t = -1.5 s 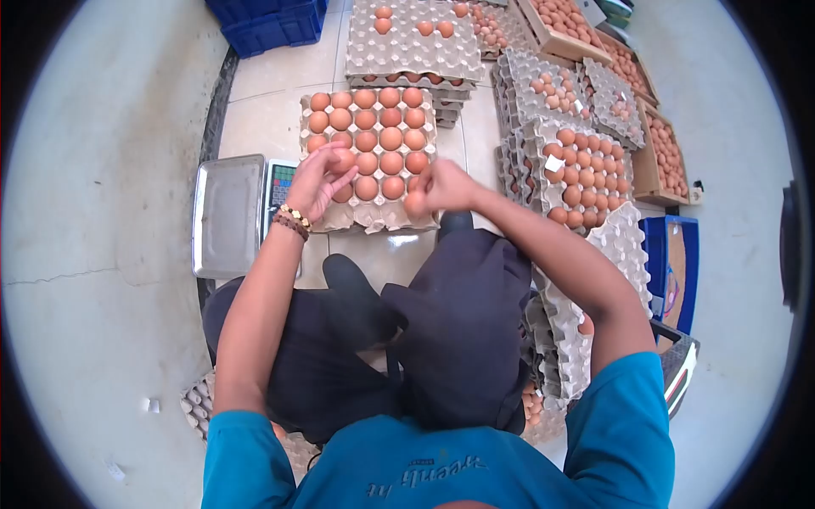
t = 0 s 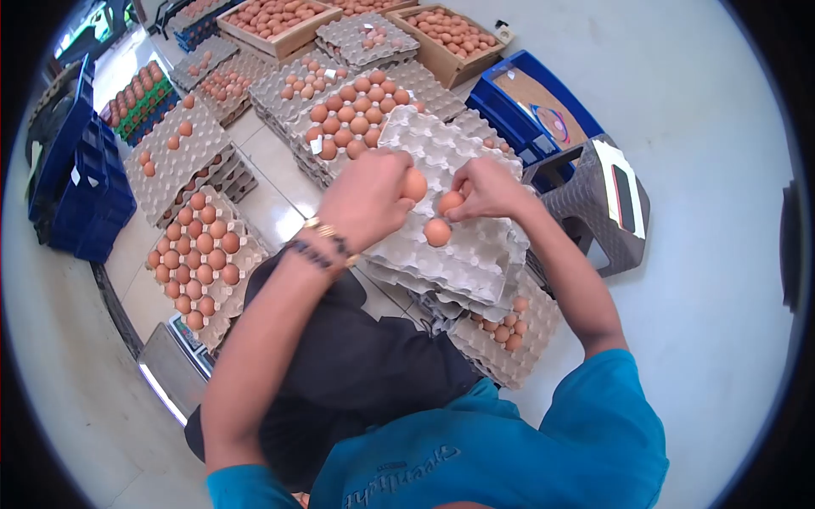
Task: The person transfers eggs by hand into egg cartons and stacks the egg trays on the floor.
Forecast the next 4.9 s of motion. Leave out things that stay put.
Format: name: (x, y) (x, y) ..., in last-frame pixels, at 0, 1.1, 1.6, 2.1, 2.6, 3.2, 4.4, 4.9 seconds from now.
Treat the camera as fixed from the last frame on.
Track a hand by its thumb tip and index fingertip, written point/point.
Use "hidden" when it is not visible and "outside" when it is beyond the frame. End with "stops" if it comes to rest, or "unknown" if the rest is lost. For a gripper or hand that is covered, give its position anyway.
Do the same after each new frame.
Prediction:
brown egg: (228, 274) (228, 274) (228, 274) (228, 274) (227, 275) (195, 261) (428, 169) (428, 169)
brown egg: (215, 259) (215, 259) (215, 259) (215, 259) (215, 259) (188, 250) (436, 149) (436, 149)
left hand: (404, 201)/(406, 173) (448, 161)/(459, 130) (199, 257)/(193, 243) (232, 286)/(219, 268) (228, 286)/(218, 270) (200, 271)/(190, 253) (266, 157)/(271, 129) (210, 253)/(196, 234)
right hand: (453, 213)/(462, 194) (483, 204)/(483, 186) (482, 200)/(488, 178) (494, 196)/(504, 174) (499, 199)/(504, 180) (497, 202)/(502, 183) stops

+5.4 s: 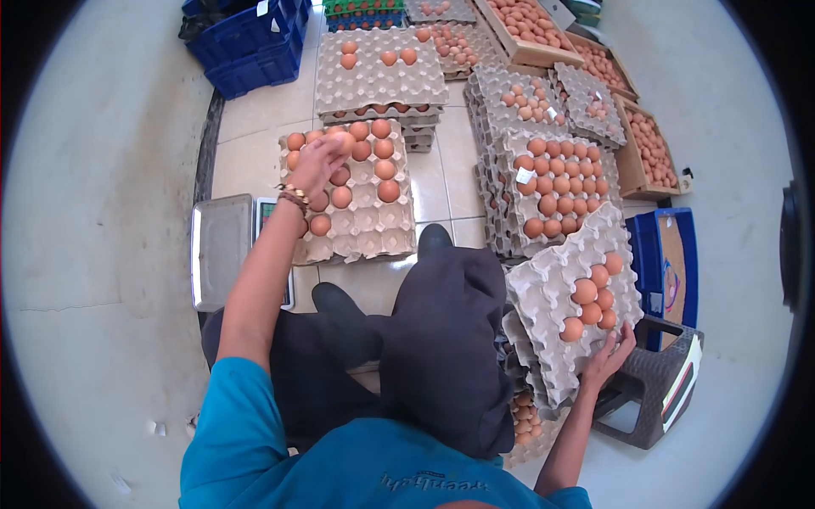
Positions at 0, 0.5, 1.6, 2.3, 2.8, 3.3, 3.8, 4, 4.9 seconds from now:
brown egg: (340, 143) hidden (616, 241) (591, 251) stops
brown egg: (360, 150) (363, 143) (581, 273) (575, 265) stops
light brown egg: (385, 168) (385, 168) (385, 168) (385, 168) (386, 168) (389, 169) (459, 148) (573, 241) hidden
brown egg: (388, 191) (388, 191) (388, 191) (388, 191) (388, 191) (393, 189) (457, 181) (557, 278) hidden
left hand: (343, 142)/(345, 141) (364, 149)/(371, 134) (612, 261)/(628, 249) (390, 166)/(395, 152) (391, 200)/(389, 179) (391, 199)/(389, 182) (459, 203)/(469, 159) (547, 299)/(569, 256) (570, 312)/(565, 288)

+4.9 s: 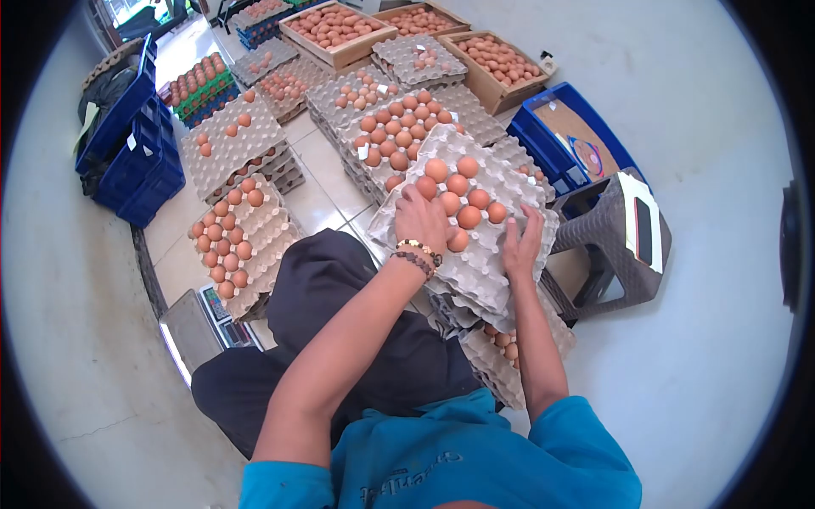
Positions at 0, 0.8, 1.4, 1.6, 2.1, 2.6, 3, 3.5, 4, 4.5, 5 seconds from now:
light brown egg: hidden (413, 213) (413, 213) (413, 213) (413, 213) (413, 213) (413, 213) (413, 214) (384, 181) (400, 197) (413, 211)
brown egg: (248, 185) (248, 185) (247, 183) (247, 184) (277, 176) (342, 163) (422, 199) (487, 231) stops
brown egg: (255, 197) (255, 197) (255, 197) (255, 198) (250, 191) (339, 198) (487, 254) (478, 251) stops
left hand: (445, 226)/(427, 210) (306, 204)/(309, 194) (255, 206)/(250, 190) (255, 206)/(246, 193) (254, 196)/(248, 187) (329, 213)/(344, 173) (476, 253)/(491, 243) (408, 224)/(424, 208) (377, 173)/(401, 162) (404, 211)/(414, 183) (378, 207)/(385, 190)

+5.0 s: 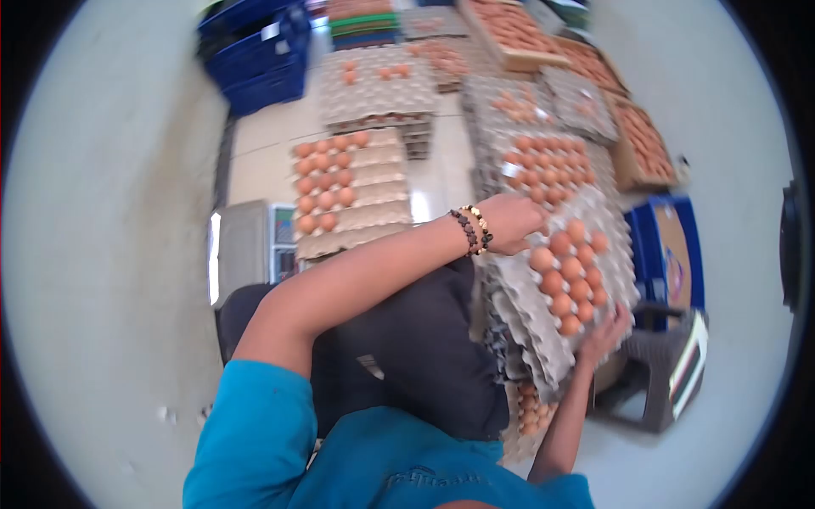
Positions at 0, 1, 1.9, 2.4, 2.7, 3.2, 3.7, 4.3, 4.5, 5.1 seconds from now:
brown egg: (360, 139) (354, 124) hidden hidden hidden hidden hidden (610, 260) stops
brown egg: (341, 143) hidden (348, 127) (416, 186) (466, 234) (545, 318) stops
left hand: (522, 242)/(535, 230) (361, 132)/(356, 120) (343, 133)/(337, 123) (539, 316)/(545, 304) (541, 321)/(547, 316) (625, 272)/(627, 256) (581, 212)/(575, 186) (558, 224)/(546, 230) (557, 215)/(548, 224) (547, 215)/(541, 221)
right hand: (611, 313)/(618, 303) (610, 312)/(619, 304) (608, 311)/(616, 302) (611, 313)/(620, 305) (613, 314)/(622, 305) (612, 315)/(621, 306) (612, 313)/(622, 305) (608, 315)/(632, 319) (608, 319)/(629, 328) (606, 312)/(626, 314)

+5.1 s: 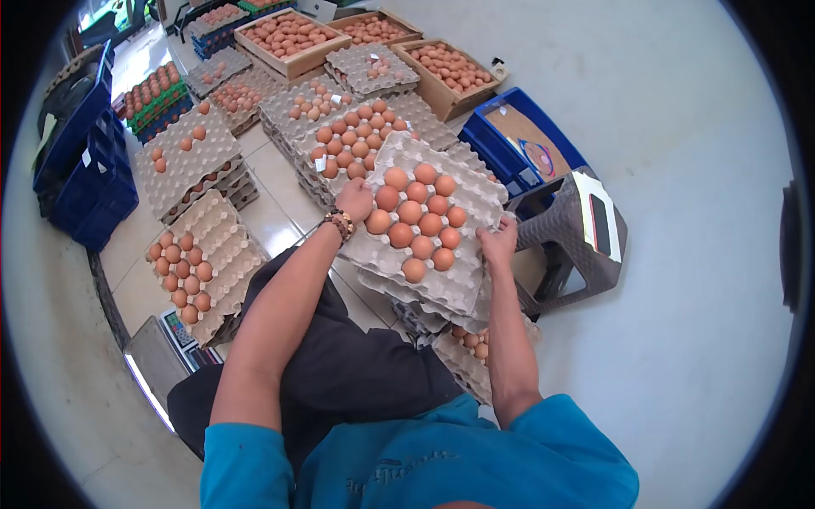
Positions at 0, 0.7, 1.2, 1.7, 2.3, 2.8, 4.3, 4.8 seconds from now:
grey pulp egg tray: (423, 220) (428, 218) (306, 165) (121, 332) (167, 374) (177, 370) (174, 377) (174, 377)
brown egg: (189, 314) (189, 314) (189, 314) (189, 314) (189, 314) (189, 314) (166, 320) (157, 345)
left hand: (368, 184)/(367, 191) (364, 186)/(367, 188) (209, 172)/(216, 168) (72, 358)/(82, 353) (137, 394)/(148, 401) (148, 387)/(160, 403) (161, 312)/(162, 306) (182, 311)/(178, 301)
right hand: (477, 227)/(498, 217) (485, 228)/(506, 207) (390, 148)/(404, 111) (125, 292)/(126, 255) (171, 360)/(171, 325) (172, 361)/(182, 326) (185, 276)/(188, 272) (189, 293)/(190, 282)

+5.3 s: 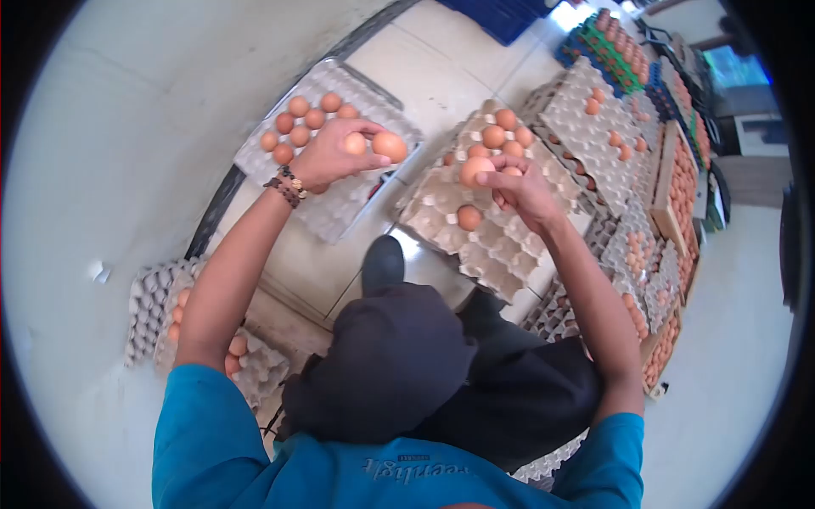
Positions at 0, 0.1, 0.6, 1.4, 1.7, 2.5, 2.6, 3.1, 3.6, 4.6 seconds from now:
brown egg: (355, 144) (312, 155) (323, 161) (340, 170) (350, 178) stops
brown egg: (390, 148) (342, 153) (358, 161) (367, 158) stops
brown egg: (509, 176) (463, 158) (377, 143) (366, 127) stops
pinkish brown egg: (478, 172) (429, 162) hidden hidden (382, 140) stops
brown egg: (479, 156) (479, 156) (479, 156) (479, 156) (479, 156) (482, 154) (483, 150) (487, 122) (438, 111) (339, 100)
brown egg: (493, 136) (493, 136) (493, 136) (493, 136) (493, 136) (493, 136) (493, 136) (493, 136) (495, 136) (368, 97)
brown egg: (512, 152) (512, 152) (512, 152) (512, 152) (512, 152) (512, 152) (511, 153) (552, 149) (517, 136) (436, 113)
brown egg: (522, 136) (522, 136) (522, 136) (522, 136) (522, 136) (522, 136) (522, 136) (522, 136) (523, 137) (418, 115)
left hand: (392, 166)/(385, 147) (345, 166)/(342, 140) (362, 174)/(356, 151) (351, 177)/(346, 153) (361, 185)/(357, 169) (466, 165)/(489, 154) (470, 162)/(490, 153) (497, 122)/(502, 111) (503, 150)/(505, 126) (363, 98)/(372, 85)
right hand: (480, 175)/(481, 176) (429, 170)/(436, 159) (380, 142)/(384, 140) (376, 125)/(382, 121) (384, 140)/(392, 135) (516, 154)/(522, 153) (517, 154)/(523, 154) (554, 127)/(543, 133) (524, 148)/(528, 138) (419, 117)/(427, 101)

